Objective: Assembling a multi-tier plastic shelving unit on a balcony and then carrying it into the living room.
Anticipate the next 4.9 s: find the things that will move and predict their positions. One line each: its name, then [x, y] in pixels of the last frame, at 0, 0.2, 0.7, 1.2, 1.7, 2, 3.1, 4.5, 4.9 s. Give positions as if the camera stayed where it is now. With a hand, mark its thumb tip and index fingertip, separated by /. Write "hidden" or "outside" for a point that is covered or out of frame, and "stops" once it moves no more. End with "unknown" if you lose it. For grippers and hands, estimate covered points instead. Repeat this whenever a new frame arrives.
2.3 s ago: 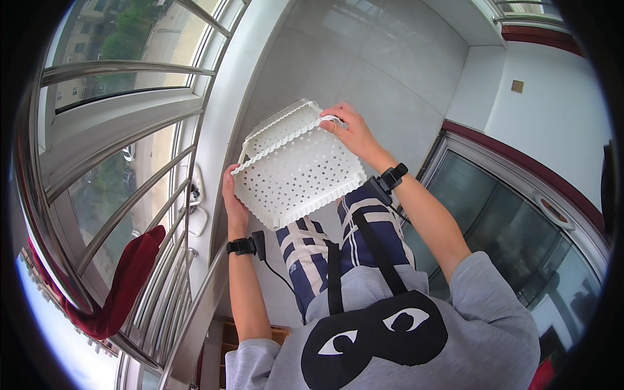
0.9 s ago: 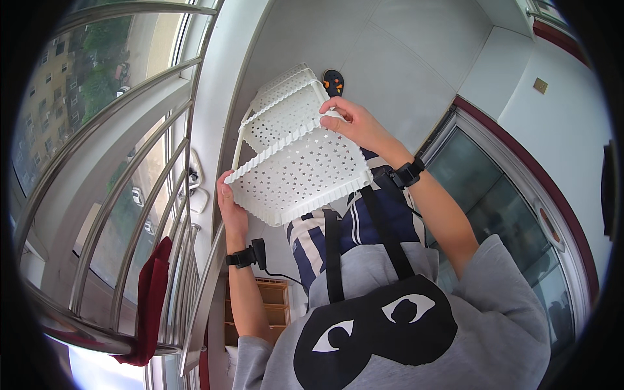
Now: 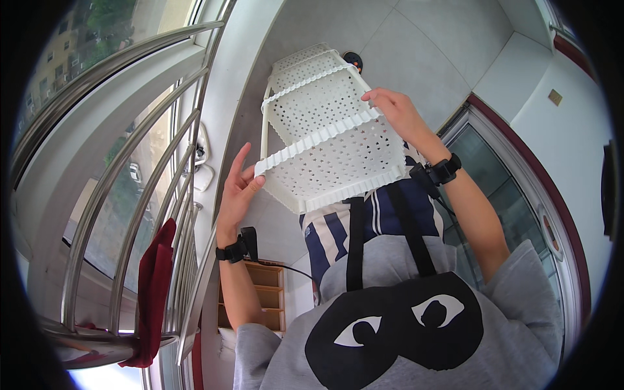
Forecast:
left hand: [264, 176]/[250, 147] [274, 184]/[266, 150] [268, 190]/[266, 166] [267, 181]/[263, 157] [270, 180]/[264, 155] [257, 169]/[256, 149] [270, 111]/[278, 116] [272, 116]/[279, 126] [269, 123]/[277, 129]
right hand: [375, 96]/[367, 101] [374, 97]/[363, 101] [362, 107]/[355, 111] [367, 102]/[357, 108] [367, 103]/[357, 104] [362, 104]/[356, 94] [368, 114]/[362, 101] [357, 108]/[350, 108] [353, 104]/[349, 102]

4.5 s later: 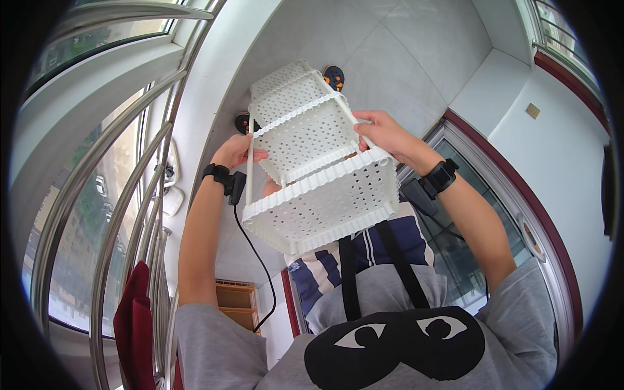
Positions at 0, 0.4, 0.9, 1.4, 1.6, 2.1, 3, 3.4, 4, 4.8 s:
white multi-tier plastic shelving unit: [312, 158] [311, 160] [304, 163] [320, 172] [306, 195] [280, 228] [275, 225] [276, 227] [274, 238] [267, 271]
white U-shaped plastic handle: [174, 201] [174, 201] [174, 201] [174, 201] [174, 201] [174, 201] [174, 201] [174, 201] [190, 262] [301, 295]
white U-shaped plastic handle: [175, 164] [175, 164] [175, 164] [175, 164] [175, 164] [175, 164] [175, 164] [179, 191] [200, 263] [233, 304]
left hand: [251, 132]/[258, 143] [249, 140]/[257, 146] [243, 212]/[253, 195] [270, 229]/[277, 212] [271, 249]/[275, 233] [270, 274]/[273, 260] [301, 278]/[304, 264] [301, 280]/[304, 267] [296, 283]/[300, 278] [303, 292]/[308, 290]
right hand: [355, 127]/[345, 127] [350, 122]/[344, 119] [340, 124]/[341, 127] [351, 151]/[353, 150] [339, 185]/[336, 184] [258, 215]/[251, 199] [192, 147]/[188, 147] [189, 184]/[182, 185] [211, 254]/[201, 255] [228, 309]/[223, 297]

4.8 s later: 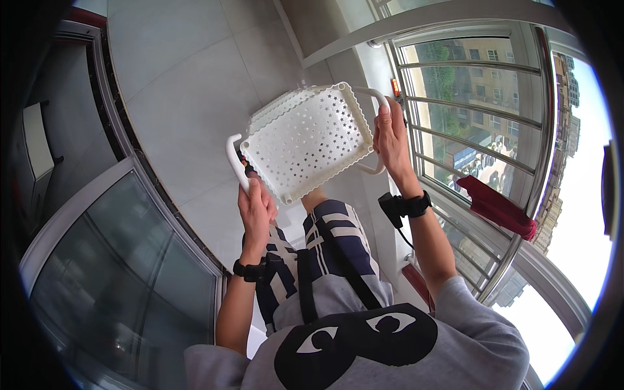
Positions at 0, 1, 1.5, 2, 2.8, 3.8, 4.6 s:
white U-shaped plastic handle: [237, 166] [255, 172] [251, 169] [252, 168] [253, 167] [255, 167] [233, 167]
white U-shaped plastic handle: [385, 127] [371, 108] [370, 111] [377, 108] [377, 110] [365, 109] [356, 109]
left hand: [254, 178]/[263, 193] [274, 182]/[281, 186] [275, 180]/[274, 177] [275, 177]/[278, 177] [277, 175]/[281, 183] [279, 175]/[282, 186] [256, 171]/[258, 198]
right hand: [384, 102]/[376, 97] [369, 105]/[366, 93] [371, 105]/[367, 93] [377, 105]/[376, 91] [375, 111]/[375, 96] [366, 111]/[366, 99] [352, 110]/[353, 93]

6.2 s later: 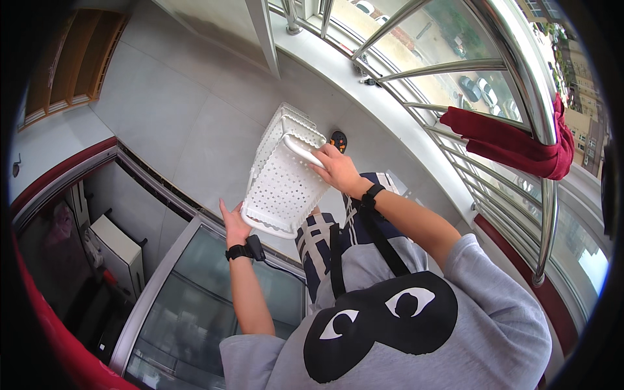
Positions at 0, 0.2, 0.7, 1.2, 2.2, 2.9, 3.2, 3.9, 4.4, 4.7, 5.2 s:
white multi-tier plastic shelving unit: [283, 174] [305, 174] [249, 155] [106, 192] [278, 162] [279, 171] [276, 171] [260, 160] [269, 171] stops
white U-shaped plastic handle: [265, 228] [294, 231] [277, 259] hidden hidden hidden hidden hidden hidden hidden hidden
white U-shaped plastic handle: [304, 152] [346, 156] [350, 200] hidden hidden hidden hidden hidden hidden hidden hidden
black caster wheel: [370, 81] [370, 81] [370, 81] [370, 81] [370, 81] [367, 78] [369, 83] [358, 141] [282, 115] [271, 99] [248, 96]
left hand: [222, 198]/[249, 198] [275, 193]/[282, 195] [256, 227]/[251, 221] [244, 278]/[238, 276] [241, 203]/[243, 195] [234, 225]/[237, 226] [234, 223]/[237, 224] [244, 205]/[226, 187] [250, 213]/[237, 195] [254, 208]/[234, 191] [259, 204]/[236, 194]
right hand: [312, 168]/[314, 156] [347, 145]/[345, 141] [337, 180]/[329, 155] [84, 29]/[84, 76] [334, 168]/[325, 151] [361, 84]/[377, 74] [370, 88]/[376, 84] [358, 143]/[359, 140] [284, 118]/[296, 116] [272, 105]/[280, 97] [263, 110]/[264, 99]

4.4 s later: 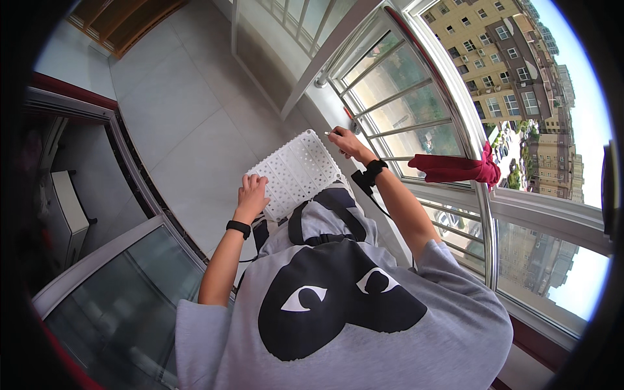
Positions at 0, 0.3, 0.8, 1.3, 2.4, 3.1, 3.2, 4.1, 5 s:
white multi-tier plastic shelving unit: [293, 174] [290, 171] [291, 172] [292, 172] [293, 177] [292, 183] [288, 186] [285, 181] [294, 174]
black caster wheel: [335, 133] [321, 125] [309, 117] [310, 118] [309, 127] [308, 133] stops
black caster wheel: hidden hidden hidden hidden hidden [266, 163] [254, 173] [242, 182] [246, 183]
left hand: [267, 201]/[265, 182] [272, 197]/[264, 179] [277, 195]/[265, 181] [279, 195]/[268, 183] [280, 198]/[271, 188] [273, 199]/[268, 185] [268, 204]/[265, 188] [269, 212]/[269, 194] [264, 220]/[263, 188]
right hand: [330, 137]/[332, 139] [315, 129]/[317, 127] [309, 130]/[309, 124] [312, 130]/[310, 126] [308, 131]/[310, 124] [265, 165]/[267, 156] [257, 173]/[256, 164] [258, 187]/[249, 179] [352, 163]/[350, 163]

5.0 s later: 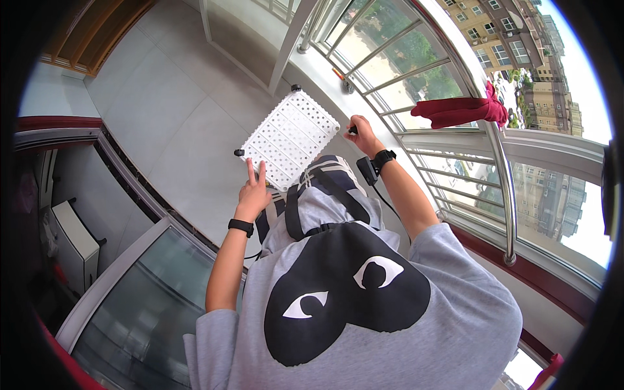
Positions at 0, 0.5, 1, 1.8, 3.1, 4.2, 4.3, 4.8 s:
white multi-tier plastic shelving unit: [291, 139] [290, 144] [292, 144] [291, 143] [283, 142] [122, 65] [122, 58] [145, 95]
black caster wheel: [295, 88] [295, 88] [295, 88] [295, 88] [295, 88] [212, 68] [201, 61] [150, 64]
black caster wheel: [239, 152] [239, 152] [239, 152] [239, 152] [239, 152] [174, 155] [165, 142] [144, 148]
left hand: [267, 195]/[261, 161] [267, 200]/[261, 165] [270, 200]/[264, 165] [266, 199]/[261, 164] [224, 174]/[235, 175] [145, 134]/[159, 130] [142, 125]/[154, 124] [151, 139]/[153, 146]
right hand: [350, 118]/[349, 119] [347, 118]/[342, 125] [344, 119]/[346, 126] [346, 122]/[347, 127] [326, 121]/[339, 122] [168, 48]/[179, 54] [160, 49]/[169, 53] [155, 76]/[158, 77]

